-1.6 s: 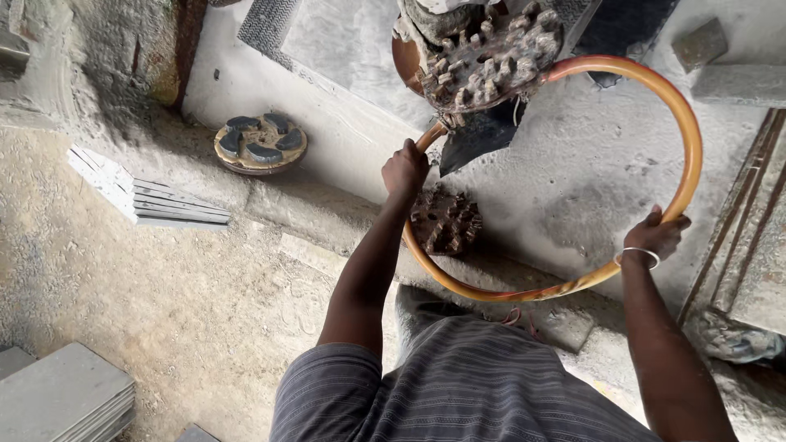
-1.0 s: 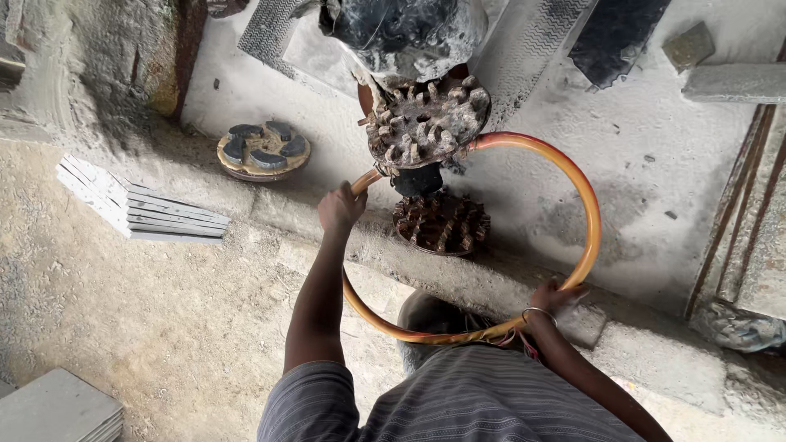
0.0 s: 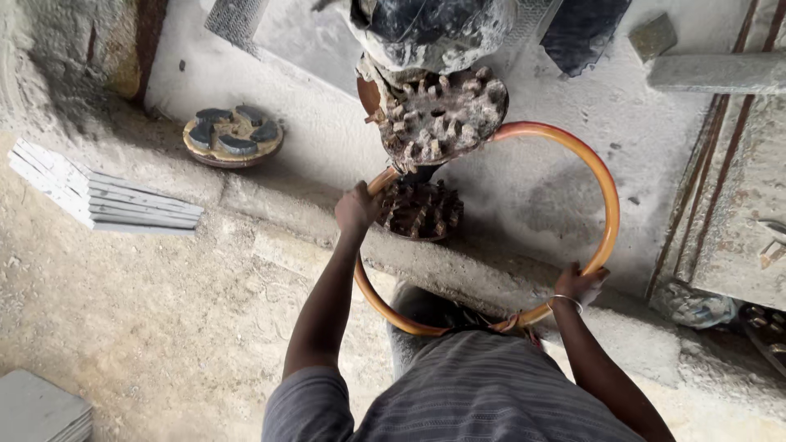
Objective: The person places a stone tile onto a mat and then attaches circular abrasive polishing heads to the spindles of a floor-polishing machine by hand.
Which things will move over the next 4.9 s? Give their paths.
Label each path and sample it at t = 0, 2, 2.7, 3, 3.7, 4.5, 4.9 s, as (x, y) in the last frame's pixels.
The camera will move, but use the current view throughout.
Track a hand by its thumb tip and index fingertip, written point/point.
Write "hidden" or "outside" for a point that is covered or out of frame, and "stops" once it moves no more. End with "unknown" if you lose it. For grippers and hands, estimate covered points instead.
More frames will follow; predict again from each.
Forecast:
stone polishing machine with orange ring handle: (445, 119) (599, 53) (528, 85) (530, 102) (574, 90) (643, 39) (617, 40)
left hand: (383, 203)/(367, 205) (558, 130)/(546, 130) (471, 145)/(461, 151) (465, 154)/(462, 160) (513, 147)/(509, 152) (605, 108)/(593, 114) (565, 113)/(553, 115)
right hand: (576, 268)/(597, 273) (746, 163)/(772, 179) (654, 227)/(664, 239) (654, 239)/(651, 252) (704, 220)/(706, 231) outside (759, 170)/(783, 180)

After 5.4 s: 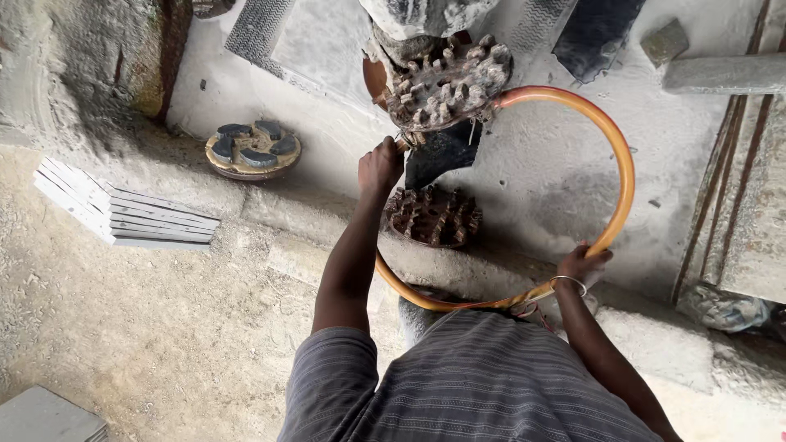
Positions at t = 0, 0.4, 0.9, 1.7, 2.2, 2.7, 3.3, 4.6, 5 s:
stone polishing machine with orange ring handle: (451, 88) (420, 109) (409, 110) (575, 60) (607, 60) (551, 71) (448, 119) (608, 48) (635, 43)
left hand: (399, 149)/(390, 152) (372, 166)/(362, 167) (363, 168)/(355, 170) (535, 126)/(523, 123) (570, 124)/(558, 124) (498, 143)/(489, 139) (390, 177)/(389, 181) (563, 122)/(555, 120) (593, 115)/(585, 116)
right hand: (586, 239)/(600, 248) (554, 264)/(565, 267) (543, 260)/(557, 267) (711, 217)/(729, 230) (754, 195)/(778, 204) (678, 227)/(702, 238) (563, 277)/(570, 287) (767, 181)/outside outside

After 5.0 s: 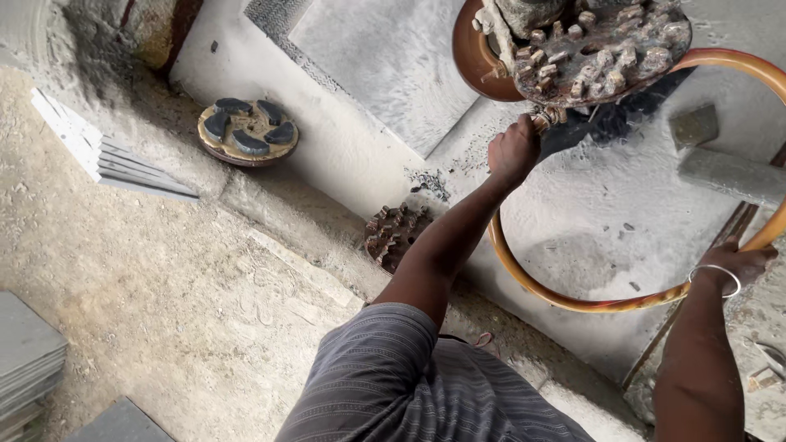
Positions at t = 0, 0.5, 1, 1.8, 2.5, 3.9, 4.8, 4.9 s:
stone polishing machine with orange ring handle: (599, 59) (514, 54) (373, 55) (385, 56) (532, 40) (468, 58) (406, 88) (411, 83)
left hand: (535, 130)/(527, 128) (447, 124)/(436, 117) (311, 105)/(305, 106) (327, 110)/(327, 117) (471, 112)/(467, 116) (398, 119)/(395, 115) (335, 141)/(337, 146) (343, 136)/(346, 142)
right hand: (742, 238)/(782, 245) (620, 258)/(662, 268) (454, 259)/(476, 265) (489, 253)/(508, 258) (634, 254)/(633, 259) (500, 270)/(515, 281) (526, 259)/(524, 266) (528, 264)/(525, 267)

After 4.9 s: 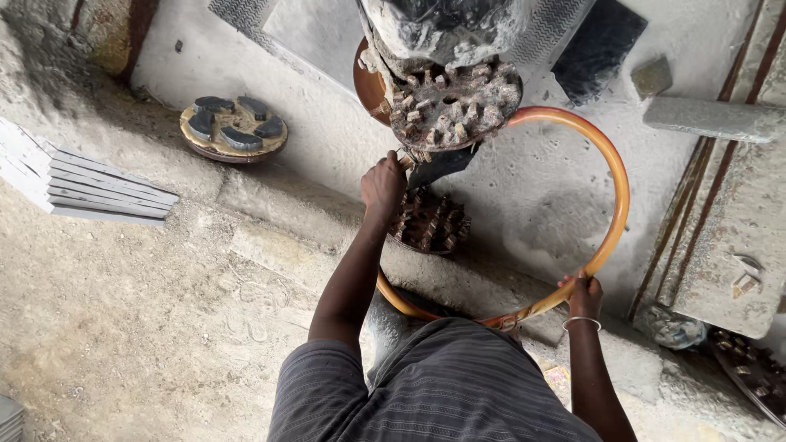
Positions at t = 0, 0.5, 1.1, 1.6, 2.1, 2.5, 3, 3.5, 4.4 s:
stone polishing machine with orange ring handle: (457, 108) (518, 74) (597, 62) (574, 70) (565, 77) (570, 74) (603, 67) (575, 79) (464, 114)
left hand: (392, 163)/(392, 168) (459, 133)/(452, 127) (550, 136)/(542, 130) (522, 137)/(516, 130) (504, 131)/(497, 129) (514, 133)/(504, 131) (552, 137)/(539, 136) (526, 145)/(511, 145) (392, 172)/(389, 173)
right hand: (582, 261)/(576, 263) (630, 239)/(624, 242) (717, 214)/(726, 217) (688, 218)/(705, 218) (673, 232)/(680, 237) (664, 228)/(691, 236) (700, 218)/(726, 225) (672, 230)/(703, 239) (551, 279)/(574, 286)

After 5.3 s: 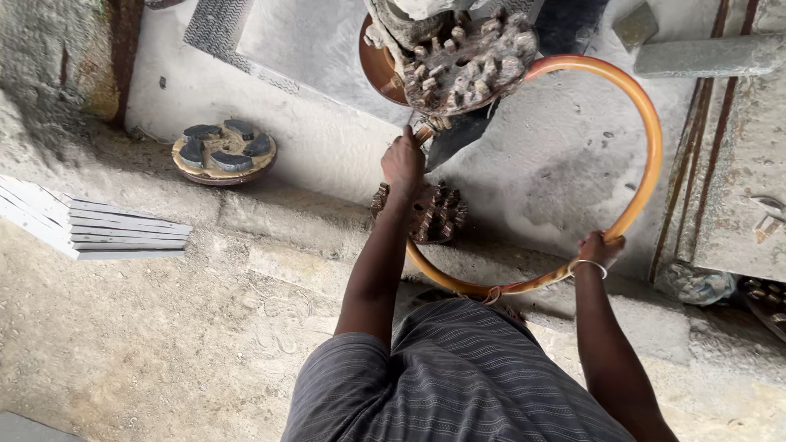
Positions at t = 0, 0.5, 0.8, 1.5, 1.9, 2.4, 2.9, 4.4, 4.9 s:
stone polishing machine with orange ring handle: (472, 69) (554, 28) (570, 32) (423, 73) (373, 101) (373, 93) (434, 60) (551, 38) (456, 71)
left hand: (410, 133)/(409, 137) (508, 105)/(508, 100) (527, 105)/(526, 98) (366, 141)/(368, 149) (311, 169)/(311, 173) (328, 170)/(322, 166) (382, 135)/(380, 140) (500, 133)/(489, 133) (401, 156)/(393, 154)
right hand: (598, 222)/(607, 227) (669, 182)/(692, 185) (683, 182)/(711, 183) (550, 263)/(557, 271) (534, 252)/(529, 264) (522, 242)/(523, 244) (591, 229)/(573, 233) (675, 207)/(709, 213) (562, 258)/(589, 267)

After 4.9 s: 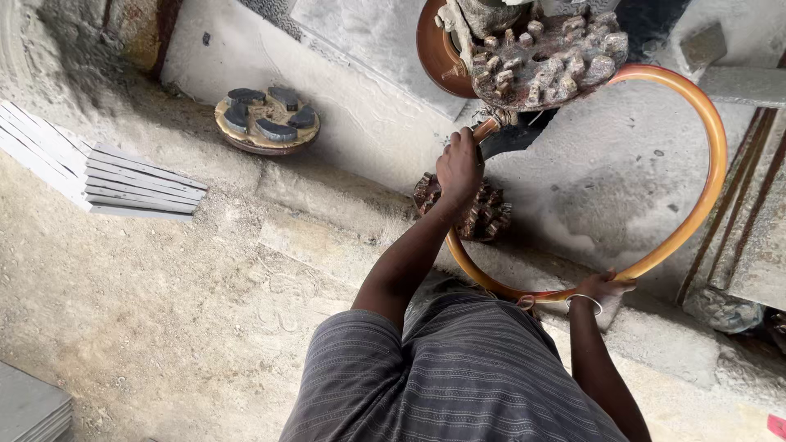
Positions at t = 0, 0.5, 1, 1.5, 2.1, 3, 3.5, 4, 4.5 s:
stone polishing machine with orange ring handle: (548, 64) (519, 96) (546, 67) (586, 13) (576, 29) (438, 59) (468, 46) (543, 26) (616, 7)
left hand: (478, 142)/(469, 139) (455, 189)/(441, 156) (470, 151)/(472, 136) (529, 104)/(529, 90) (514, 98)/(509, 94) (374, 118)/(358, 120) (412, 112)/(395, 115) (495, 95)/(474, 101) (570, 81)/(545, 88)
right hand: (616, 263)/(643, 275) (625, 275)/(605, 282) (648, 238)/(642, 250) (703, 177)/(719, 184) (685, 205)/(710, 217) (521, 258)/(529, 268) (563, 237)/(572, 247) (645, 209)/(658, 218) (724, 184)/(751, 192)

